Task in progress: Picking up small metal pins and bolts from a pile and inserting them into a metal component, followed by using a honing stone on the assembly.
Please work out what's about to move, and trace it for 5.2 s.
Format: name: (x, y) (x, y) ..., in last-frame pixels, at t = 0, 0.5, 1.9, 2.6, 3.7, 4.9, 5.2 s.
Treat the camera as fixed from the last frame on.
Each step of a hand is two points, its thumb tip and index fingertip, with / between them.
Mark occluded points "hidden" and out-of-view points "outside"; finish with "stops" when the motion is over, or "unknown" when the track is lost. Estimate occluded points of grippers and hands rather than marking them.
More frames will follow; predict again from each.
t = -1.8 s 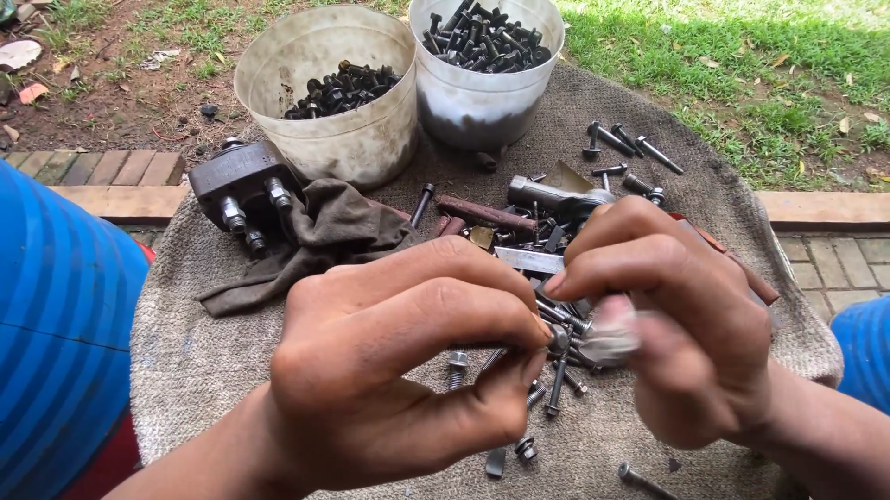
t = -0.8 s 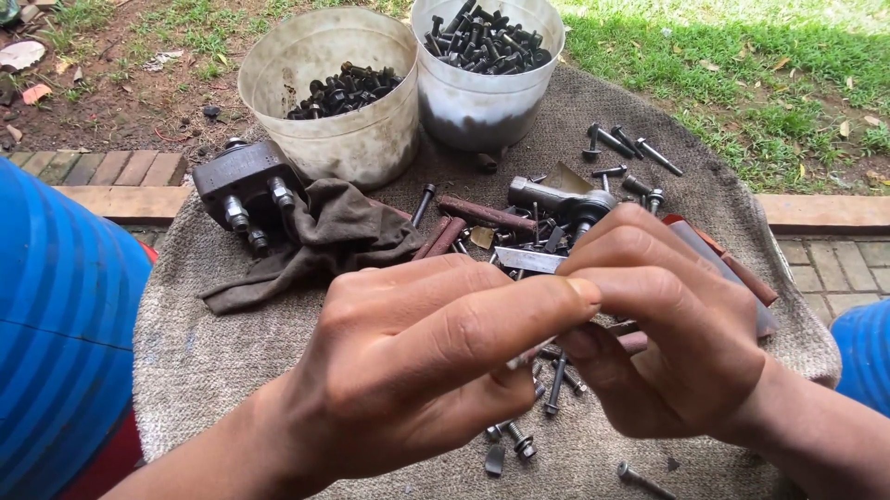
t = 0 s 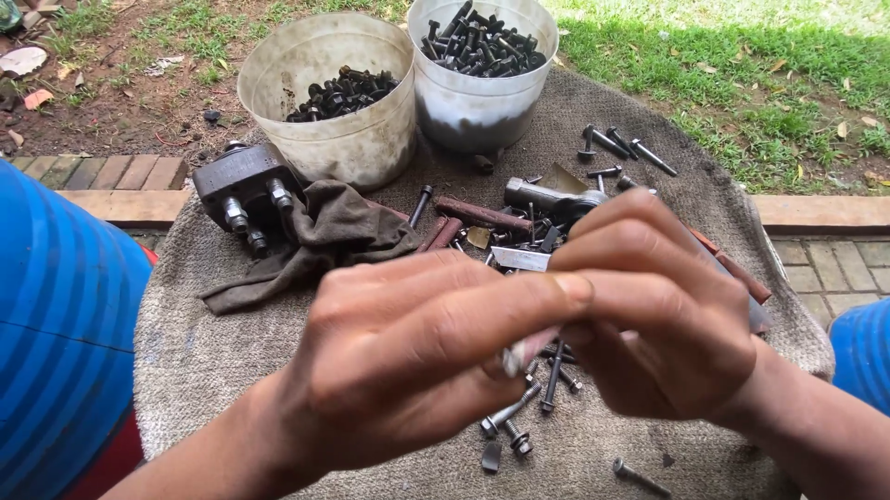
reddish-brown double honing stick: (535, 344) (542, 353) (547, 321) (534, 335) (567, 272) (559, 280) (542, 293)
left hand: (539, 331)/(565, 287) (540, 344)/(571, 298) (548, 325)/(555, 270) (548, 321)/(551, 265) (532, 337)/(557, 293) (516, 338)/(524, 347) (508, 331)/(511, 344)
right hand: (567, 321)/(556, 284) (574, 329)/(565, 293) (566, 318)/(560, 280) (564, 337)/(545, 294) (576, 271)/(572, 254) (571, 345)/(567, 204) (551, 351)/(530, 283)

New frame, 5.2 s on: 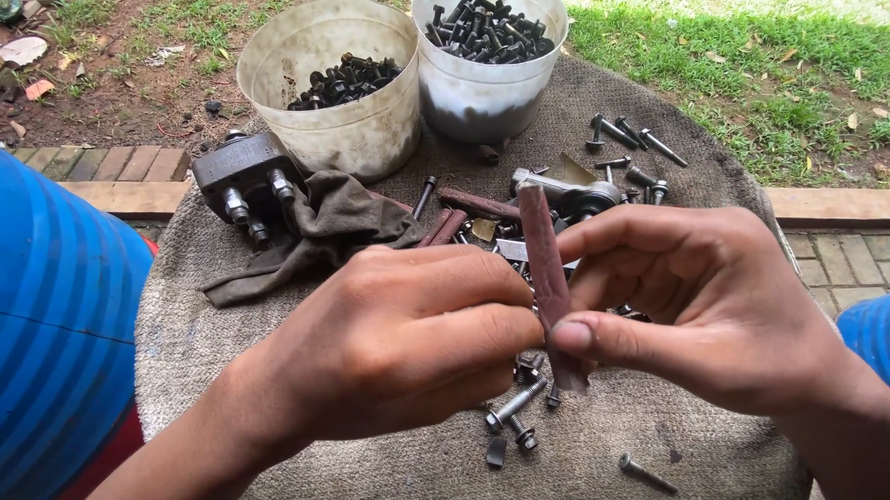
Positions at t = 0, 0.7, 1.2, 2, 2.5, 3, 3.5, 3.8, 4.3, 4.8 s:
reddish-brown double honing stick: (551, 285) (584, 314) (575, 334) (568, 345) (566, 334) (602, 339) (585, 362) (581, 373) (572, 374) (593, 309)
long dark bolt with shiny head: hidden (482, 307) (493, 315) (481, 326) (479, 317) (489, 333) (500, 357) (499, 351) (496, 345) (490, 347)
left hand: (518, 323)/(520, 337) (517, 314)/(522, 318) (533, 327)/(542, 323) (535, 341)/(526, 347) (513, 327)/(522, 332) (511, 330)/(524, 356) (542, 366)/(561, 343) (535, 357)/(548, 345) (543, 356)/(547, 347) (540, 354)/(525, 342)
right hand: (560, 344)/(538, 274) (542, 310)/(546, 295) (541, 321)/(557, 302) (565, 355)/(551, 314) (553, 337)/(556, 302) (555, 316)/(595, 289) (585, 364)/(583, 326) (575, 378)/(565, 336) (570, 385)/(564, 337) (565, 287)/(591, 264)

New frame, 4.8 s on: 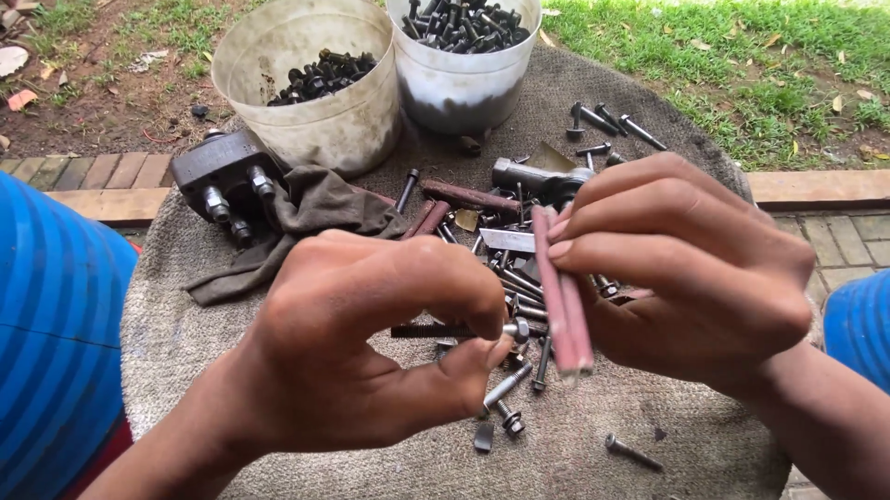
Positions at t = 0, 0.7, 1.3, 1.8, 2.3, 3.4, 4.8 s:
reddish-brown double honing stick: (560, 290) (553, 332) (568, 327) (544, 321) (540, 317) (536, 334) (561, 281)
left hand: (505, 336)/(489, 324) (507, 331)/(529, 313) (509, 327)/(519, 320) (511, 328)/(527, 319) (512, 330)/(527, 310) (504, 321)/(519, 300) (500, 312)/(504, 300)
right hand: (532, 270)/(558, 247) (533, 333)/(538, 292) (552, 324)/(569, 280) (536, 327)/(534, 288) (534, 324)/(530, 282) (541, 335)/(531, 301) (542, 254)/(556, 246)

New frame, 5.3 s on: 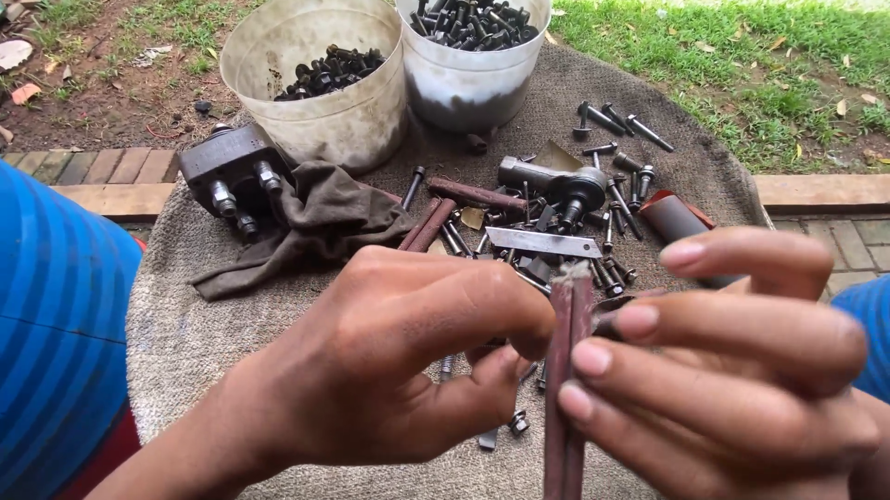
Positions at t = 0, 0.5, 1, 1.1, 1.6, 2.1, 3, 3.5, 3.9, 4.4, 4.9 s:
reddish-brown double honing stick: (567, 389) (573, 391) (602, 331) (595, 357) (564, 356) (652, 292) (613, 266) (608, 273) (603, 300) (552, 270) (507, 249)
long dark bolt with shiny head: hidden hidden hidden hidden hidden hidden hidden (509, 267) (480, 289) (463, 278) (448, 236)
left hand: (521, 345)/(542, 338) (516, 361)/(521, 383) (511, 351)/(511, 374) (516, 351)/(520, 368) (513, 339)/(520, 365) (519, 354)/(532, 360) (541, 319)/(550, 309) (523, 287)/(529, 247) (517, 287)/(509, 275) (498, 283)/(496, 278) (482, 242)/(486, 240)
right hand: (583, 380)/(559, 399) (575, 395)/(554, 397) (586, 340)/(604, 301) (600, 388)/(599, 331) (641, 376)/(570, 313) (573, 322)/(591, 308) (630, 303)/(631, 233) (604, 274)/(628, 234) (649, 314)/(604, 267) (561, 284)/(542, 245) (504, 247)/(516, 228)

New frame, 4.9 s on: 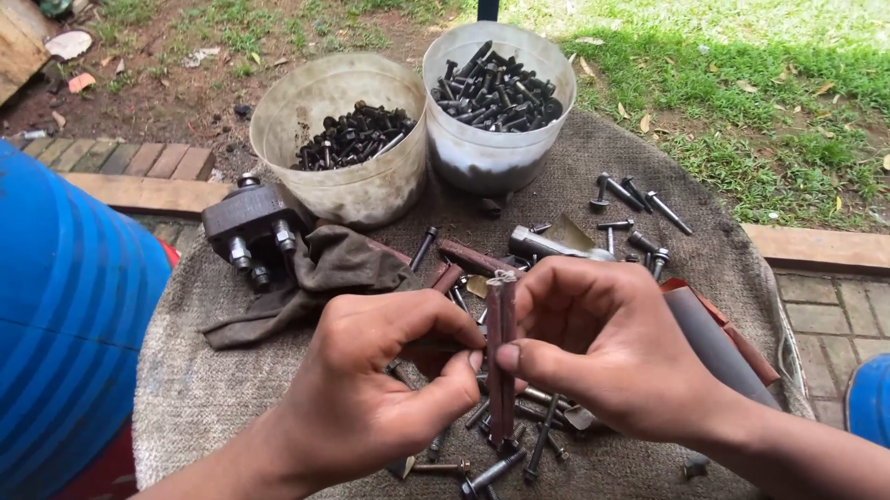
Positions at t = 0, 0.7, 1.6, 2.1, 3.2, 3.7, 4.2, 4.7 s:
reddish-brown double honing stick: (501, 361) (510, 357) (509, 376) (513, 377) (486, 397) (498, 391) (496, 394) (506, 394)
long dark bolt with shiny head: (442, 349) (451, 376) (452, 374) (455, 377) (417, 383) (417, 391) (421, 390) (426, 399)
left hand: (475, 358)/(479, 357) (493, 373)/(479, 383) (495, 371)/(478, 376) (490, 373)/(477, 382) (458, 384)/(446, 387) (468, 396)/(434, 403) (468, 392)/(439, 399) (483, 388)/(438, 405)
right hand: (497, 361)/(512, 338) (505, 355)/(522, 334) (504, 366)/(523, 349) (509, 366)/(528, 346) (482, 388)/(503, 363) (494, 387)/(512, 359) (493, 394)/(515, 370) (501, 393)/(530, 369)

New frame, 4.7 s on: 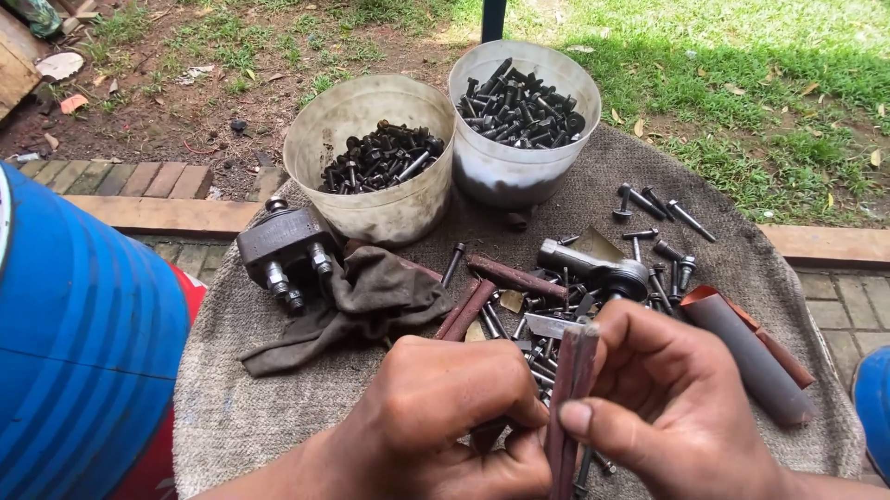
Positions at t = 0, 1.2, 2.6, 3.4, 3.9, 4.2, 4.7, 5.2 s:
reddish-brown double honing stick: (569, 414) (568, 442) (578, 442) (589, 430) (583, 431) (567, 432) (550, 321) (549, 374)
long dark bolt with shiny head: (501, 425) (504, 427) (515, 433) (515, 432) (509, 380) (506, 356) (503, 322) (515, 375)
left hand: (557, 411)/(516, 431) (538, 434)/(536, 400) (537, 436)/(554, 421) (542, 439)/(551, 418) (561, 463)/(562, 457) (558, 473)/(557, 458) (510, 342)/(524, 305) (530, 388)/(519, 358)
right hand: (566, 414)/(589, 387) (563, 453)/(584, 422) (572, 459)/(589, 430) (588, 449)/(603, 413) (579, 449)/(598, 418) (576, 457)/(582, 429) (552, 330)/(563, 311) (542, 376)/(562, 357)

